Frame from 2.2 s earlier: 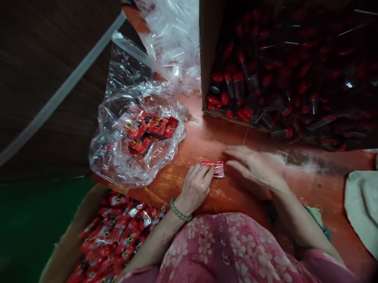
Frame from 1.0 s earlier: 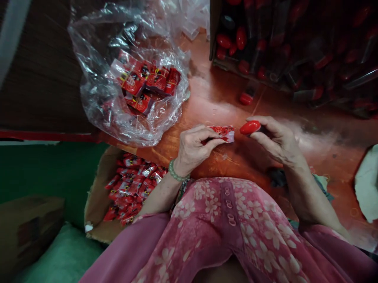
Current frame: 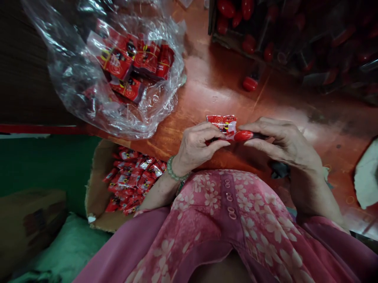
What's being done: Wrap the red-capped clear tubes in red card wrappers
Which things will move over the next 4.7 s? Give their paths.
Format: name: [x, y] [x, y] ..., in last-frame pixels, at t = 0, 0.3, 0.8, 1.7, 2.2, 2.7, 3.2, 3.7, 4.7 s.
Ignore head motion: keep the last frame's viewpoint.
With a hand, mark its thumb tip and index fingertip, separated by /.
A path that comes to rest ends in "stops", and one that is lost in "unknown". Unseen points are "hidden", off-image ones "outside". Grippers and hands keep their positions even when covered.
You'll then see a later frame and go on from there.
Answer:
red-capped clear tube: [249, 136] [242, 143] [239, 143] [236, 135] [221, 128] [210, 123] [211, 119] [213, 125] hidden
red card wrapper: [220, 138] [221, 142] [223, 143] [216, 130] [204, 118] [192, 105] [202, 111] [211, 123] hidden
left hand: [231, 143]/[225, 141] [232, 145]/[228, 143] [233, 146]/[230, 144] [219, 151]/[225, 131] [218, 130]/[220, 134] [208, 116]/[216, 118] [211, 116]/[222, 118] [218, 131]/[227, 131] [147, 173]/[152, 159]
right hand: [246, 145]/[235, 134] [240, 148]/[229, 139] [236, 147]/[226, 143] [231, 141]/[228, 135] [224, 124]/[222, 128] [215, 132]/[212, 129] [216, 133]/[220, 122] [217, 138]/[228, 134] [230, 135]/[223, 130]

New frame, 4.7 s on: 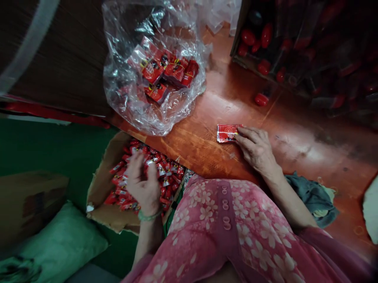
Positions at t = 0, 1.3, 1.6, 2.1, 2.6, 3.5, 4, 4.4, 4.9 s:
red-capped clear tube: [263, 95] [256, 102] [268, 118] [252, 146] [252, 147] [252, 144] [260, 143] [265, 146] [263, 147]
red card wrapper: [227, 133] [234, 133] [233, 133] [232, 143] [231, 146] [234, 147] [237, 144] [242, 150] [241, 151]
left hand: [158, 168]/[165, 155] [235, 137]/[233, 138] [234, 134]/[232, 136] [239, 148]/[236, 146] [237, 148]/[236, 148] [245, 151]/[243, 149] [250, 148]/[246, 149] [253, 152]/[249, 155] [252, 154]/[249, 155]
right hand: [238, 143]/[232, 138] [257, 100]/[254, 97] [262, 126]/[260, 116] [254, 152]/[245, 142] [252, 151]/[239, 143] [249, 151]/[237, 143] [256, 151]/[242, 140] [264, 155]/[248, 143] [260, 156]/[242, 147]

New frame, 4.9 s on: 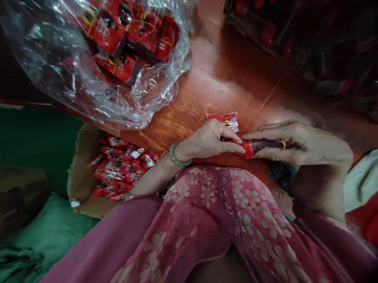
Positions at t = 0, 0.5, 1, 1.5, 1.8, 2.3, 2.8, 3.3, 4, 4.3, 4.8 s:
red-capped clear tube: [261, 147] [256, 137] [246, 125] [234, 119] [225, 124] [232, 129] [233, 129] [225, 138] [214, 147] [216, 147] [213, 145]
red card wrapper: [235, 146] [234, 139] [224, 114] [217, 103] [207, 96] [217, 104] [223, 110] [212, 127] [206, 143] [211, 145] [213, 145]
left hand: [247, 152]/[243, 151] [248, 135]/[231, 143] [235, 120]/[232, 131] [231, 116]/[227, 125] [221, 107]/[223, 118] [226, 121]/[226, 121] [234, 126]/[231, 128] [230, 136]/[227, 127] [218, 150]/[213, 147] [226, 156]/[225, 148] [222, 155]/[225, 151]
right hand: [257, 156]/[236, 144] [251, 141]/[238, 139] [244, 129]/[237, 116] [235, 124]/[232, 110] [223, 136]/[222, 111] [231, 141]/[230, 116] [235, 139]/[226, 115] [227, 147]/[221, 135] [219, 157]/[217, 137] [224, 154]/[226, 141] [222, 158]/[227, 147]

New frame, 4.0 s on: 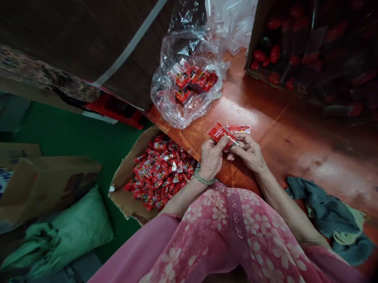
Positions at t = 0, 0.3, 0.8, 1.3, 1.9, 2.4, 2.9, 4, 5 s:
red-capped clear tube: [228, 141] [229, 140] [228, 141] [151, 166] hidden hidden hidden hidden hidden
red card wrapper: [222, 137] [226, 138] [228, 141] [151, 166] hidden hidden hidden hidden hidden
red-capped clear tube: hidden hidden hidden hidden hidden hidden [329, 77] [266, 132] [258, 142]
red card wrapper: hidden hidden hidden [238, 131] [241, 130] [241, 131] [242, 131] [241, 130] [236, 140]
left hand: [230, 136]/[228, 142] [235, 139]/[237, 143] [233, 146]/[238, 150] [160, 167]/[155, 164] [238, 140]/[246, 132] [240, 137]/[240, 137] [240, 130]/[238, 134] [243, 137]/[240, 137] [243, 145]/[240, 144]
right hand: [231, 148]/[232, 139] [236, 146]/[239, 142] [233, 151]/[240, 148] [240, 143]/[241, 139] [244, 139]/[240, 137] [284, 86]/[307, 78] [318, 84]/[313, 79] [270, 140]/[265, 133] [266, 147]/[256, 140]

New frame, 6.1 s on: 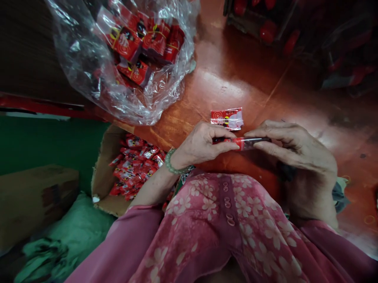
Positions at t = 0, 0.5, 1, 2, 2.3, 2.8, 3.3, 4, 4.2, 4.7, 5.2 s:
red-capped clear tube: [248, 142] [244, 140] [230, 131] [227, 128] [229, 126] [231, 121] [228, 123] [226, 121] [224, 120] [216, 117] [209, 123]
red card wrapper: [228, 142] [224, 139] [206, 118] [209, 106] [209, 104] [213, 108] [210, 104] [212, 103] [214, 106] [213, 114] [208, 123]
left hand: [239, 146]/[238, 145] [237, 141]/[237, 133] [218, 127]/[219, 136] [224, 121]/[226, 121] [220, 118]/[220, 124] [224, 118]/[223, 118] [220, 116]/[223, 119] [222, 115]/[225, 125] [226, 120]/[228, 126] [223, 122]/[234, 122] [218, 131]/[234, 130]
right hand: [253, 147]/[240, 142] [249, 143]/[239, 140] [233, 132]/[224, 123] [231, 132]/[227, 122] [231, 132]/[227, 122] [233, 131]/[231, 119] [228, 130]/[228, 120] [229, 127]/[232, 107] [229, 127]/[227, 111] [223, 134]/[229, 123] [219, 145]/[218, 134]

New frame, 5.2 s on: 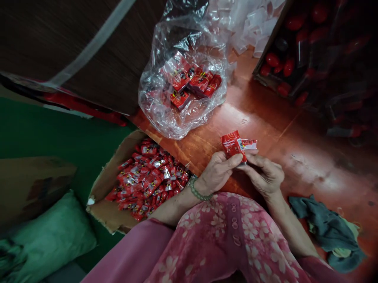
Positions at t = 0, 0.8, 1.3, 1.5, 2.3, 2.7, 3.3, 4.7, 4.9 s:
red-capped clear tube: [234, 148] [227, 149] [132, 182] hidden hidden hidden hidden hidden hidden
red card wrapper: [234, 147] [226, 149] [132, 182] hidden hidden hidden hidden hidden hidden
small stack of red card wrappers: [249, 145] [249, 145] [238, 147] [238, 147] [243, 146] [242, 147] [243, 147] [248, 145] [258, 146]
red-capped clear tube: hidden hidden hidden hidden hidden [348, 103] [333, 118] hidden hidden
left hand: [246, 156]/[256, 157] [235, 158]/[243, 161] [149, 178]/[132, 170] [185, 169]/[178, 153] [240, 148]/[243, 149] [236, 147]/[243, 149] [238, 143]/[240, 150] [243, 149]/[252, 151] [257, 146]/[264, 150]
right hand: [238, 167]/[241, 158] [231, 167]/[229, 168] [246, 156]/[244, 148] [247, 157]/[242, 151] unknown

